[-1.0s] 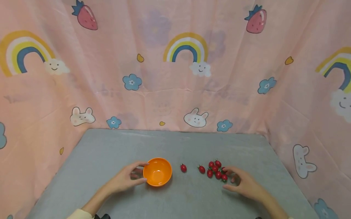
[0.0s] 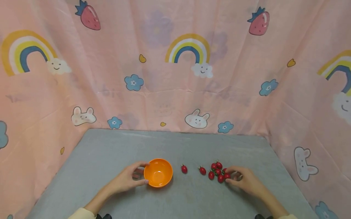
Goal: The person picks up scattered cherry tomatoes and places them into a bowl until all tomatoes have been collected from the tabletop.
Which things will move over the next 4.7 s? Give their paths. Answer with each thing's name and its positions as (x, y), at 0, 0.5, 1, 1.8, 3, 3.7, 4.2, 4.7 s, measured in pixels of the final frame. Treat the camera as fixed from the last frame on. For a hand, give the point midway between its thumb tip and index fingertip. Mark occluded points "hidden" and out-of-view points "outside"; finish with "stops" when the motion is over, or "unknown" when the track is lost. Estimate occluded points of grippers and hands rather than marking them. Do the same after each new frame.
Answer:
red cherry tomato: (227, 176) (227, 170) (218, 165) (201, 163) (173, 168) (161, 174) stops
right hand: (229, 176) (229, 169) (219, 165) (204, 164) (178, 168) (179, 168) (195, 164) (209, 164)

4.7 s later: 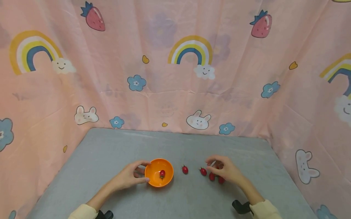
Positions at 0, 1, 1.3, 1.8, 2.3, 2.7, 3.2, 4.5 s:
red cherry tomato: (227, 173) (227, 173) (227, 173) (227, 173) (227, 171) (230, 167) (221, 162) (192, 158)
right hand: (210, 165) (231, 168) (232, 170) (230, 170) (230, 171) (232, 167) (224, 163) (196, 159)

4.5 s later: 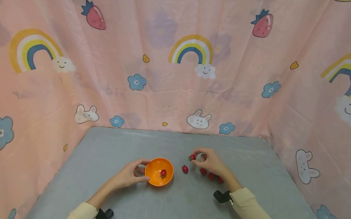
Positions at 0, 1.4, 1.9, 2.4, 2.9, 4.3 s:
red cherry tomato: (192, 158) (172, 167) (156, 171) stops
right hand: (196, 159) (176, 167) (185, 166) (203, 165) (217, 166) (225, 178)

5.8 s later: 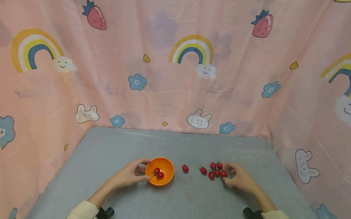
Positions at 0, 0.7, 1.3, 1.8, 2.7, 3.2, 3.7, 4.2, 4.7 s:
red cherry tomato: (224, 174) (224, 166) (214, 163) (204, 161) (183, 162) (174, 165) (162, 175) stops
right hand: (227, 174) (228, 167) (217, 163) (208, 161) (188, 162) (179, 165) (181, 166) (196, 165) (212, 164)

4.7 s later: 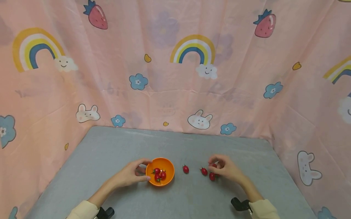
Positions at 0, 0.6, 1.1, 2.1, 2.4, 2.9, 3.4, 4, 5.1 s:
red cherry tomato: (220, 167) (220, 167) (220, 167) (221, 166) (222, 165) (225, 165) (220, 161) (208, 160) (188, 159)
right hand: (213, 165) (225, 166) (225, 165) (224, 166) (225, 165) (228, 165) (223, 162) (212, 161) (192, 159)

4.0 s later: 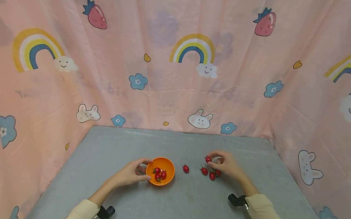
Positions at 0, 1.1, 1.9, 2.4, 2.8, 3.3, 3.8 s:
red cherry tomato: (208, 159) (188, 158) (175, 164) (167, 175) stops
right hand: (212, 160) (192, 159) (180, 164) (179, 167) (190, 167) (206, 166) (214, 166)

